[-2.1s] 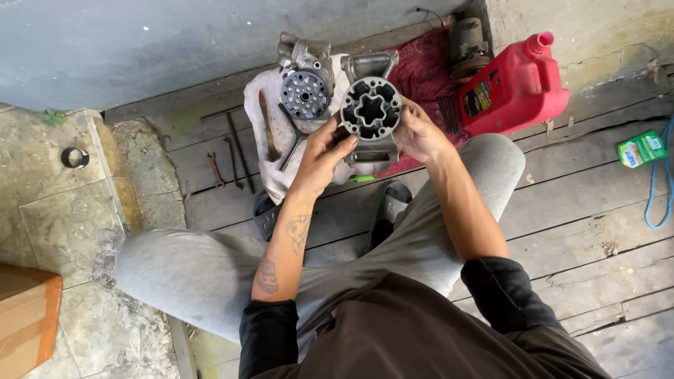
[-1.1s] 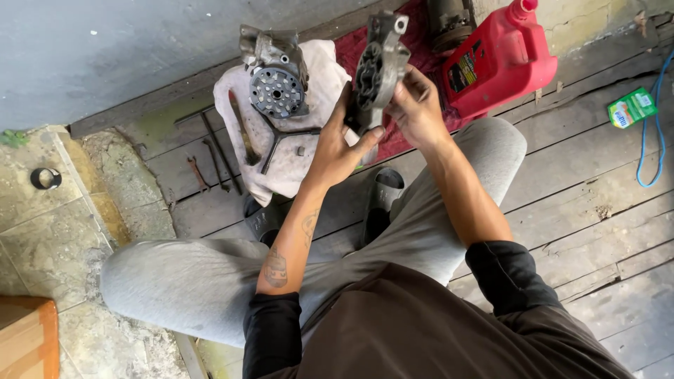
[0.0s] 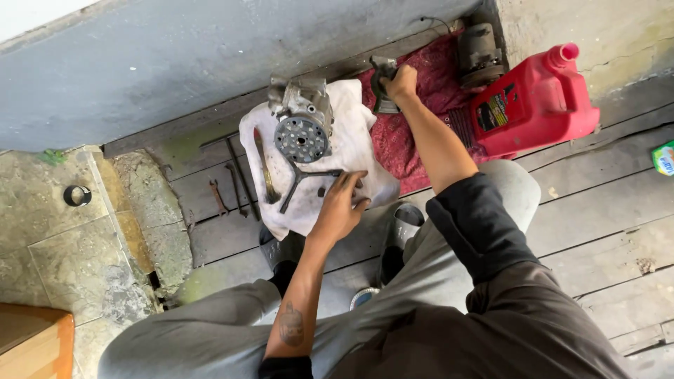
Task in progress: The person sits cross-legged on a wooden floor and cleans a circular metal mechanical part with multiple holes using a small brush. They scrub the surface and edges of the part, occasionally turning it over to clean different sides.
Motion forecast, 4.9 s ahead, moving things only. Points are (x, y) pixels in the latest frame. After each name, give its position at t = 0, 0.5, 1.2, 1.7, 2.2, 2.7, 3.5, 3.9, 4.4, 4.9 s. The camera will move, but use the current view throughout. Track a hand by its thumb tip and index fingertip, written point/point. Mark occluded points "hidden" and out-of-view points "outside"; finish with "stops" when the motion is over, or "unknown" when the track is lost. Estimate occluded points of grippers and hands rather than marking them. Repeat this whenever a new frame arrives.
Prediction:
cast metal compressor end cover: (383, 84) (374, 91) (369, 101) (380, 108) (372, 113) (366, 103) (372, 117) (384, 116) stops
right hand: (384, 81)/(398, 79) (370, 96)/(384, 86) (364, 113)/(378, 96) (377, 119)/(390, 105) (369, 121)/(380, 108) (364, 114)/(373, 102) (365, 111)/(374, 97) (359, 117)/(357, 110) (350, 114)/(341, 104) (341, 99)/(328, 85)

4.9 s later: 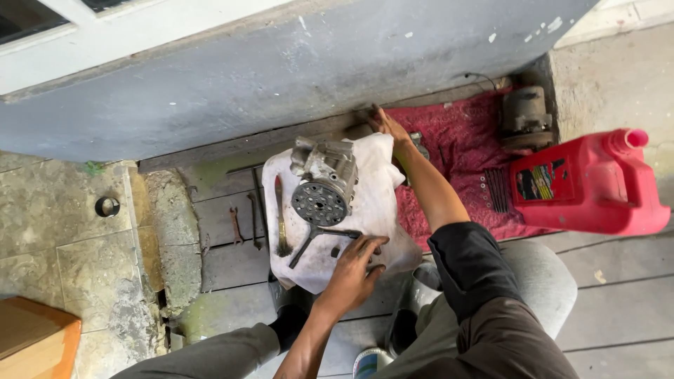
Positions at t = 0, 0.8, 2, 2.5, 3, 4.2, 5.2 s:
cast metal compressor end cover: (418, 149) (406, 148) (390, 144) (390, 144) (390, 144) hidden hidden
left hand: (379, 271)/(388, 240) (381, 263)/(387, 234) (372, 260)/(380, 232) (368, 245)/(368, 220) (372, 253)/(375, 225) (299, 212)/(276, 164) (301, 220)/(295, 180)
right hand: (376, 129)/(366, 115) (394, 152)/(417, 134) (427, 90)/(435, 101) (406, 145)/(421, 135) (393, 164)/(409, 136) (358, 209)/(355, 156) (348, 208)/(324, 149)

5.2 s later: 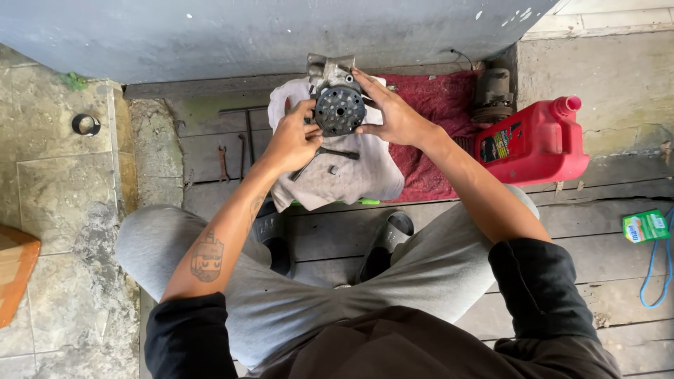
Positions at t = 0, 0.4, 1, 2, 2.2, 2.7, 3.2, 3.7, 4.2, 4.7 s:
left hand: (317, 140)/(316, 104) (329, 139)/(317, 96) (331, 139)/(325, 96) (329, 140)/(323, 99) (328, 140)/(323, 100) (323, 132)/(322, 109) (326, 126)/(321, 106) (326, 131)/(323, 111) stops
right hand: (359, 134)/(353, 71) (351, 138)/(347, 82) (350, 137)/(349, 81) (355, 144)/(351, 91) (354, 145)/(351, 92) (356, 156)/(358, 91) (365, 130)/(367, 101) (379, 116)/(379, 101) (375, 124)/(376, 97) (379, 112)/(377, 100)

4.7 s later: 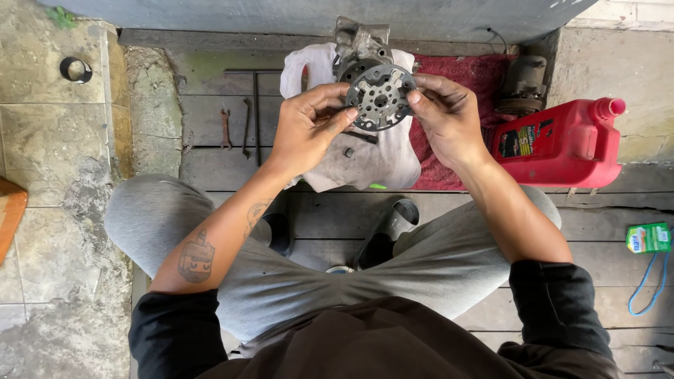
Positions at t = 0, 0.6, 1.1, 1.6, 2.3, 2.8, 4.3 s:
round perforated metal valve plate: (381, 99) (375, 90) (330, 48) (315, 45) (318, 48) (330, 52) (319, 39)
left hand: (352, 114)/(352, 92) (343, 102)/(342, 76) (304, 74)/(296, 43) (291, 70)/(283, 49) (294, 72)/(283, 50) (308, 77)/(300, 50) (286, 65)/(286, 45)
right hand: (412, 94)/(411, 79) (438, 83)/(410, 81) (408, 87)/(410, 76) (400, 98)/(402, 90) (391, 106)/(390, 102) (390, 107)/(388, 101) (390, 105)/(395, 98)

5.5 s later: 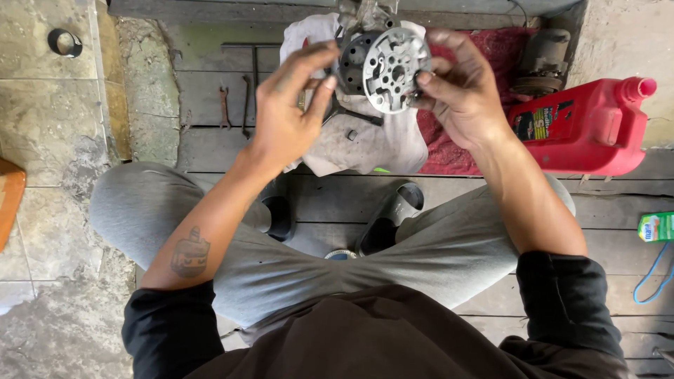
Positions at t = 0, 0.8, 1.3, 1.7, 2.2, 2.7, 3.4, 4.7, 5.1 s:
round perforated metal valve plate: (397, 71) (378, 86) (398, 70) (416, 49) (420, 42) (430, 44) (411, 58) (373, 94) (378, 88)
small brush with red-tipped handle: (300, 101) (300, 101) (300, 101) (300, 101) (316, 77) (316, 72) (324, 52) stops
small dark gray piece: (351, 135) (351, 135) (351, 135) (351, 135) (351, 135) (351, 135) (355, 137) (344, 85) (346, 78)
left hand: (334, 80)/(338, 57) (346, 98)/(348, 73) (332, 88)/(323, 48) (310, 109)/(301, 88) (303, 108)/(299, 93) (309, 103)/(300, 81) (355, 138)/(354, 125) (343, 90)/(338, 88) (345, 87)/(338, 83)
right hand: (423, 78)/(429, 37) (402, 96)/(397, 81) (418, 78)/(422, 38) (428, 69)/(433, 30) (429, 68)/(445, 22) (435, 61)/(455, 19) (433, 67)/(437, 28) (395, 97)/(397, 60) (401, 91)/(403, 58)

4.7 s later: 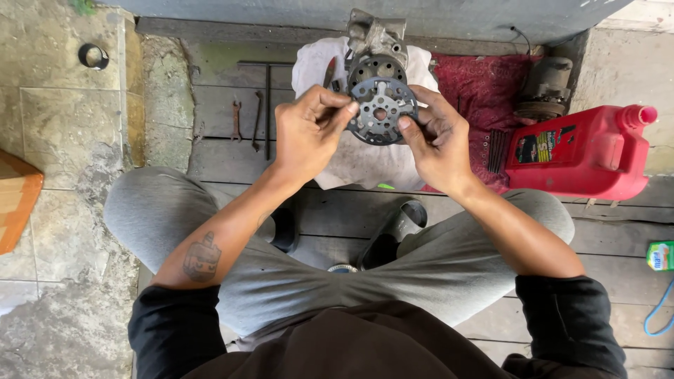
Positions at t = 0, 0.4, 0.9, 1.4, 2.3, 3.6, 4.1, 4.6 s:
round perforated metal valve plate: (380, 112) (385, 106) (380, 110) (380, 118) (371, 122) (382, 102) (381, 111) (398, 93)
left hand: (351, 106)/(346, 104) (353, 104)/(347, 100) (350, 101)/(346, 98) (353, 112)/(345, 108) (345, 98)/(337, 92) (353, 99)/(350, 90) (354, 86)/(360, 80) (383, 59)/(374, 70)
right hand: (401, 116)/(404, 80) (407, 110)/(410, 79) (401, 114)/(406, 81) (399, 125)/(398, 91) (381, 136)/(378, 97) (400, 114)/(402, 75) (401, 107)/(401, 72) (410, 104)/(406, 88)

